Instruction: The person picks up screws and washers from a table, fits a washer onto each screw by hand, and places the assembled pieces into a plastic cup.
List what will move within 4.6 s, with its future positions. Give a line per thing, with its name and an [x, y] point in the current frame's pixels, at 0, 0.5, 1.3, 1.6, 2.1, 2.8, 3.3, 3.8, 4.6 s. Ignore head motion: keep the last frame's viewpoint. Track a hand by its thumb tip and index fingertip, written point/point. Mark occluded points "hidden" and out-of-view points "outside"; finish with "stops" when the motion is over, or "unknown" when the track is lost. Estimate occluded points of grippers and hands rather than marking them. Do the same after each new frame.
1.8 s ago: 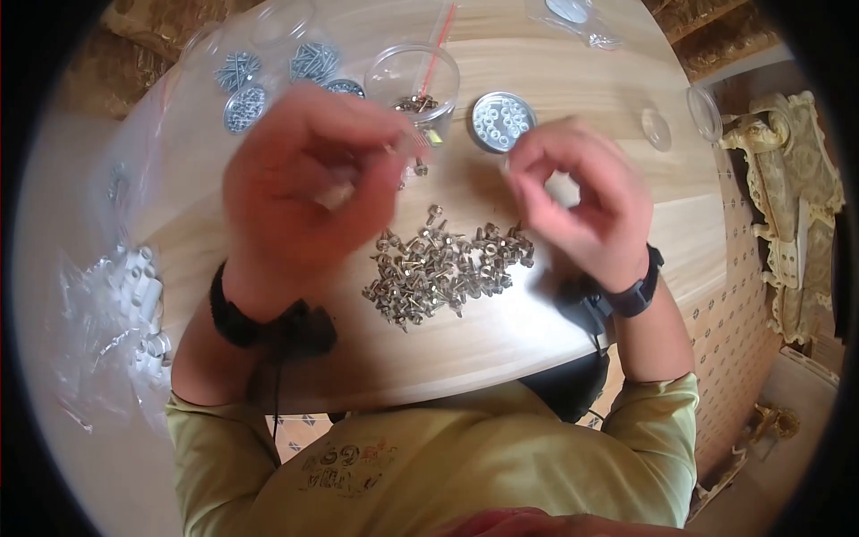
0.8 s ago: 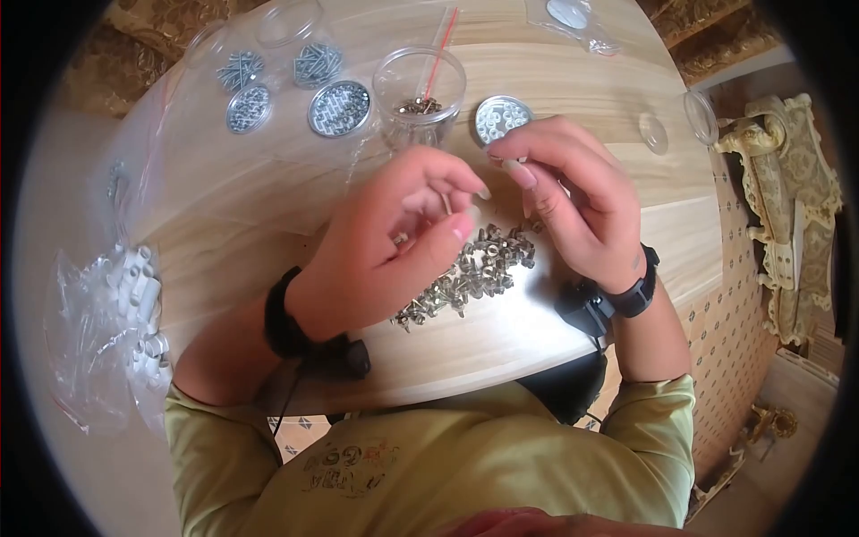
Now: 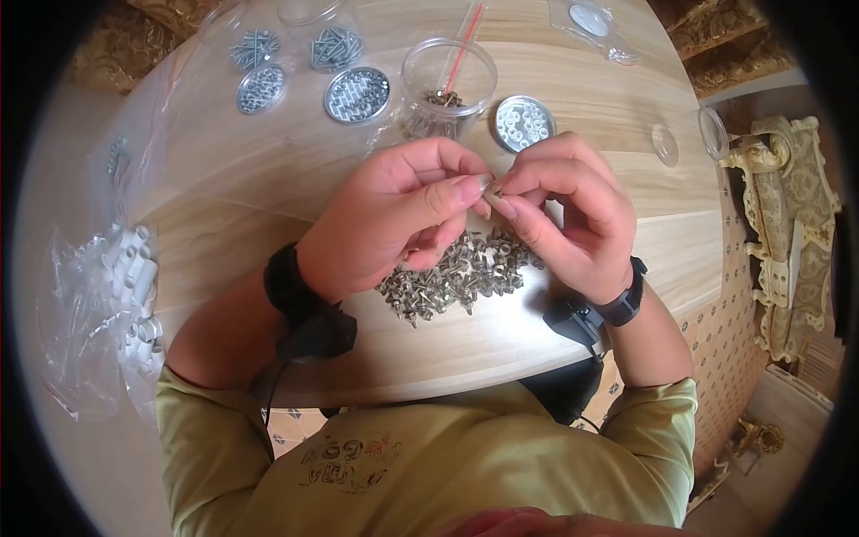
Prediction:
brass hex-head screw: [493, 189] [492, 194] [495, 194] [476, 197] [466, 78] hidden hidden hidden hidden
brass hex-head screw: hidden hidden hidden hidden hidden hidden [505, 194] [490, 203] [485, 208]
left hand: [469, 181]/[483, 185] [467, 185]/[478, 188] [471, 227]/[479, 184] [439, 216]/[450, 179] [422, 95]/[411, 22] [437, 181]/[458, 143] [477, 196]/[484, 201] [464, 210]/[470, 206] [464, 202]/[470, 203]
right hand: [503, 206]/[506, 186] [505, 206]/[504, 186] [509, 208]/[513, 188] [510, 216]/[499, 190] [558, 130]/[563, 117] [490, 217]/[491, 205] [501, 207]/[515, 130] [499, 211]/[507, 133] [491, 213]/[491, 193]

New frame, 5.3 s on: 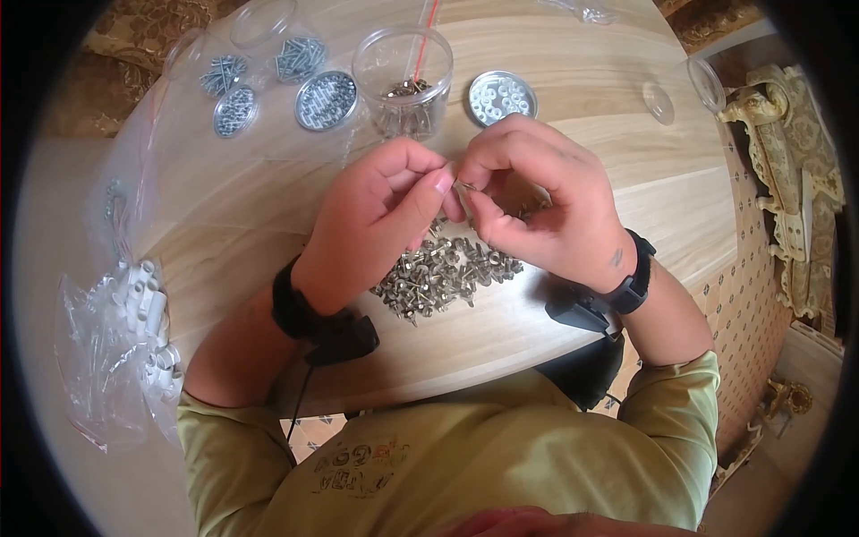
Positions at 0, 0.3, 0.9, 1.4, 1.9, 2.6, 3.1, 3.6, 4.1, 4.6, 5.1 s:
brass hex-head screw: [462, 187] [462, 190] [464, 187] [434, 159] hidden hidden hidden hidden hidden hidden hidden
left hand: [440, 178]/[446, 180] [442, 183]/[443, 189] [444, 181]/[447, 184] [412, 163]/[420, 150] [364, 86]/[336, 39] [425, 172]/[434, 137] [432, 186]/[443, 165] [436, 192]/[445, 179] [439, 205]/[449, 185] [440, 207]/[448, 191] [439, 201]/[444, 184]
right hand: [472, 197]/[478, 177] [479, 203]/[483, 185] [472, 202]/[475, 185] [502, 191]/[503, 176] [476, 174]/[471, 152] [450, 233]/[452, 221] [475, 189]/[470, 138] [475, 192]/[476, 164] [476, 196]/[470, 171] [479, 202]/[472, 180] [480, 192]/[472, 173]

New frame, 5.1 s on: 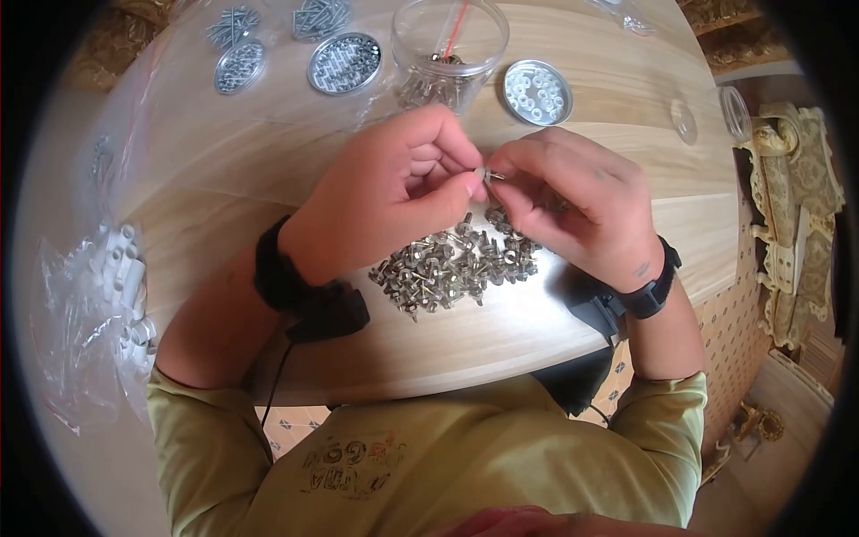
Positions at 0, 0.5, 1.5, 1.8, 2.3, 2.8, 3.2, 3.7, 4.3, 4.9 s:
brass hex-head screw: hidden hidden hidden hidden [493, 209] [492, 190] [495, 179] [473, 202] [477, 189] [480, 186]
small translucent washer: hidden hidden hidden hidden hidden hidden [492, 180] [473, 202] [475, 189] [476, 186]
left hand: [462, 188]/[471, 171] [464, 172]/[466, 165] [418, 66]/outside [441, 156]/[451, 108] [451, 175]/[463, 150] [452, 167]/[467, 146] [453, 200]/[476, 192] [459, 216]/[470, 204] [447, 204]/[465, 198] [464, 186]/[451, 186]
right hand: [509, 185]/[506, 163] [510, 186]/[503, 165] [518, 186]/[519, 163] [520, 229]/[518, 201] [505, 223]/[507, 199] [508, 207]/[511, 180] [508, 198]/[522, 166] [490, 219]/[499, 193] [500, 205]/[498, 185] [493, 197]/[498, 177]

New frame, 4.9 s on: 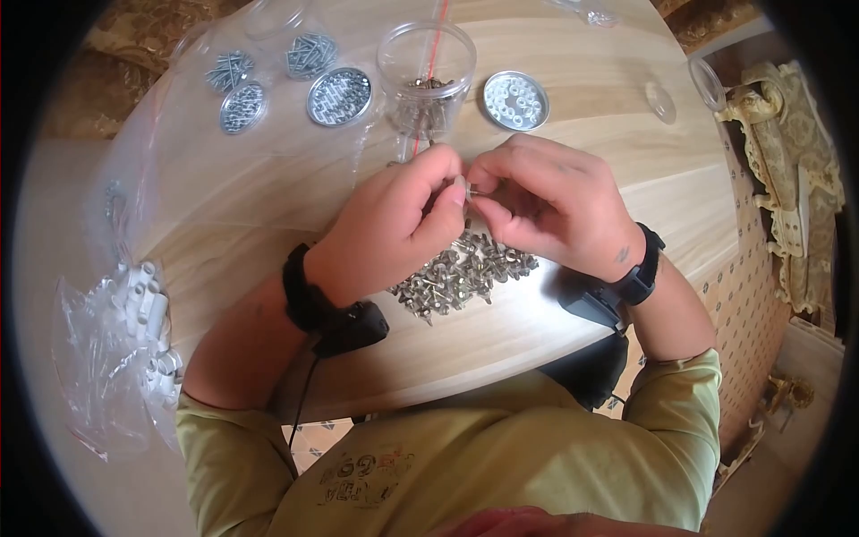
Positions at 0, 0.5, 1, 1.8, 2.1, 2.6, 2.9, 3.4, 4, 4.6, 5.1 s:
brass hex-head screw: [472, 193] [475, 188] [429, 166] hidden hidden hidden hidden hidden hidden hidden hidden
brass hex-head screw: hidden hidden hidden [497, 166] [528, 133] [482, 174] [482, 169] [470, 176] [476, 190] [473, 184] [438, 148]
small translucent washer: [468, 193] [471, 188] [500, 178] hidden hidden hidden hidden hidden hidden hidden hidden
small translucent washer: hidden hidden hidden hidden hidden hidden hidden [468, 177] [475, 190] [473, 184] [525, 141]
left hand: [458, 195]/[447, 197] [461, 193]/[453, 191] [421, 176]/[424, 167] [416, 174]/[413, 132] [450, 191]/[463, 158] [454, 180]/[479, 165] [448, 173]/[470, 156] [447, 185]/[454, 166] [459, 207]/[449, 186] [460, 201]/[450, 179] [431, 168]/[419, 140]
right hand: [485, 201]/[486, 182] [484, 203]/[484, 181] [513, 191]/[514, 168] [514, 174]/[508, 161] [546, 144]/[537, 124] [497, 186]/[490, 162] [500, 176]/[497, 155] [489, 191]/[488, 170] [486, 203]/[490, 181] [493, 197]/[491, 178] [530, 168]/[528, 145]

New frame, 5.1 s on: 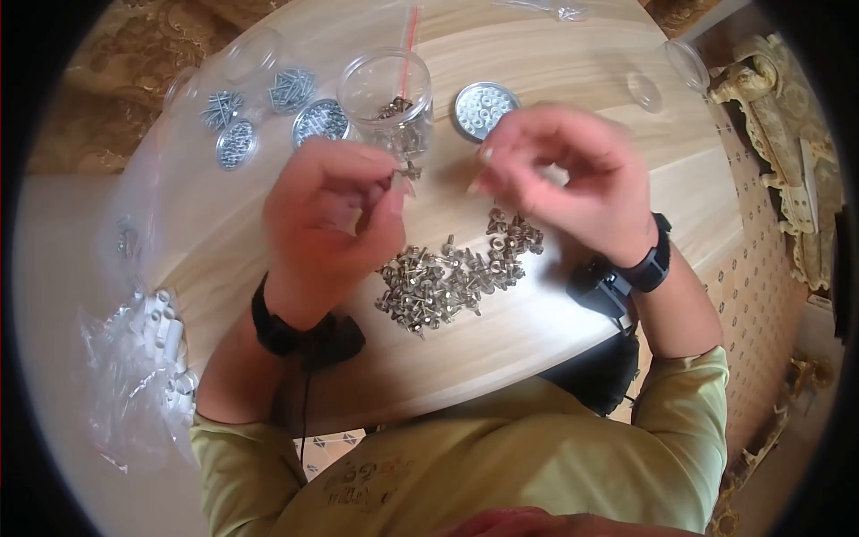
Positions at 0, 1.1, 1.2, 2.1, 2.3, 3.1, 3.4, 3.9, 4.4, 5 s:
brass hex-head screw: hidden [443, 159] [443, 169] [453, 203] [456, 211] [462, 207] [462, 211] [451, 194] [448, 192] [442, 203]
left hand: [401, 192]/[383, 167] [421, 204]/[426, 182] [438, 216]/[444, 202] [444, 218]/[448, 215] [440, 210]/[444, 214] [442, 221]/[452, 218] [441, 225]/[457, 224] [431, 207]/[444, 234] [427, 195]/[438, 218] [427, 200]/[438, 219]
right hand: [492, 181]/[488, 158] [470, 175]/[458, 161] [464, 186]/[462, 173] [468, 226]/[459, 205] [470, 217]/[460, 201] [481, 215]/[467, 203] [478, 217]/[465, 202] [462, 207]/[448, 187] [463, 202]/[457, 179] [455, 214]/[450, 188]

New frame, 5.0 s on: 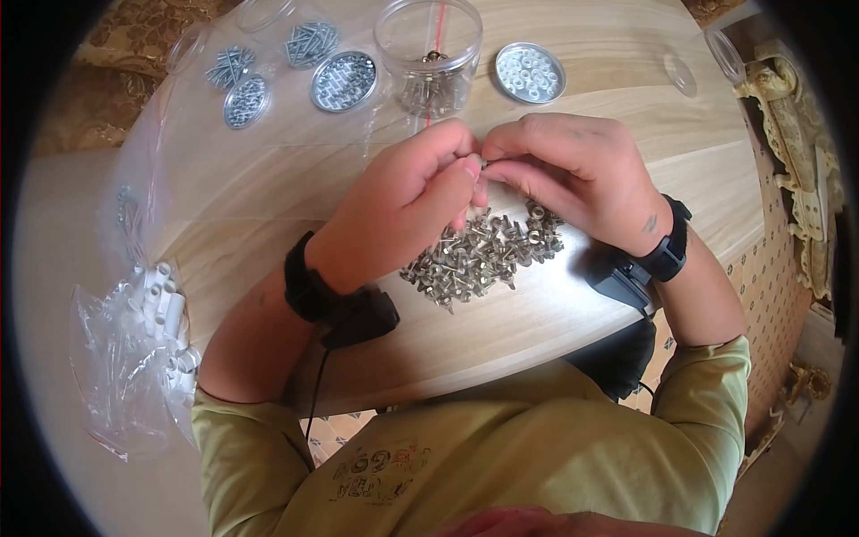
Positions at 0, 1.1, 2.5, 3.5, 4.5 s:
brass hex-head screw: hidden hidden hidden [443, 200] [483, 144]
left hand: [466, 160]/[476, 182] [462, 170]/[456, 170] [424, 151]/[426, 136] [427, 212]/[434, 196] [455, 153]/[471, 135]
right hand: [499, 177]/[495, 148] [515, 180]/[513, 156] [535, 131]/[530, 120] [527, 149]/[520, 132] [514, 156]/[507, 132]

